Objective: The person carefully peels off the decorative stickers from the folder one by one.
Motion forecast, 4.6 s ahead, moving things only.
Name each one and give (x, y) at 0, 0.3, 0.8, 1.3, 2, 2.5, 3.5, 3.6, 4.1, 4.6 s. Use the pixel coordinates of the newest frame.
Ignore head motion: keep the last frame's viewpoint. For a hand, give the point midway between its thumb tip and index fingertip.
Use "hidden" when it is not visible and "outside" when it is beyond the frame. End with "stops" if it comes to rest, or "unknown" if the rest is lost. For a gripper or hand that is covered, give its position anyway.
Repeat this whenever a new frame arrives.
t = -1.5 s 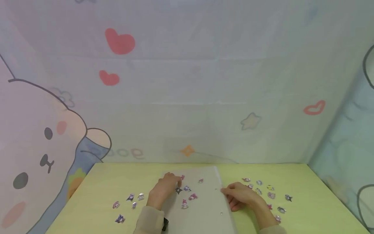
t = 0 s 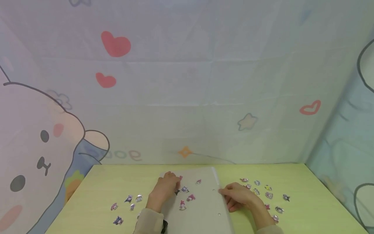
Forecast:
dark purple character sticker: (177, 192) (177, 192) (177, 191) (178, 188) (138, 196) (123, 208) (122, 211) stops
left hand: (183, 183) (183, 183) (181, 182) (183, 181) (146, 191) (132, 199) (131, 199) (131, 199) (148, 195) (176, 193)

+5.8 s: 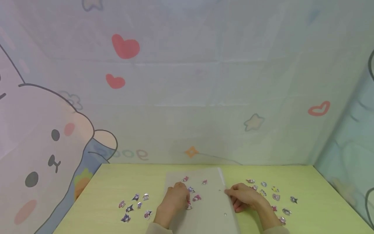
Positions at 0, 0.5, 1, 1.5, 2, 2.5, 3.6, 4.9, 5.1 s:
pink and white character sticker: (189, 206) (189, 206) (189, 205) (186, 202) (168, 195) (154, 192) (157, 193) hidden hidden
left hand: (193, 197) (193, 197) (192, 195) (190, 192) (173, 186) (159, 184) (162, 184) (186, 177) (193, 177)

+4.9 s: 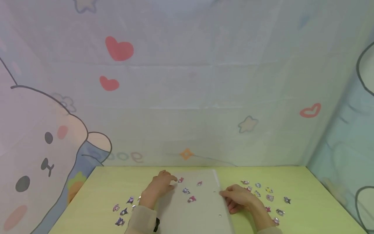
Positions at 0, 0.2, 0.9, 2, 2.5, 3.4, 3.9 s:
left hand: (181, 179) (188, 179) (191, 184) (192, 185) (193, 186) (189, 180) unknown

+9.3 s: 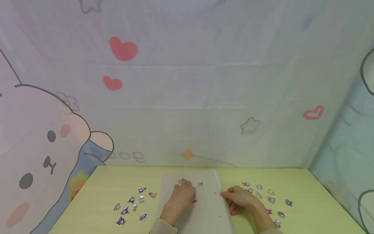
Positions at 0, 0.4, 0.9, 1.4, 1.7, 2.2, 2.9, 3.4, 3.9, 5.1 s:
magenta character sticker: (195, 201) (195, 201) (194, 201) (191, 199) (172, 198) (152, 204) (150, 206) stops
left hand: (197, 194) (197, 193) (197, 191) (194, 190) (178, 190) (159, 195) (156, 197) (158, 196) (172, 186) (205, 176)

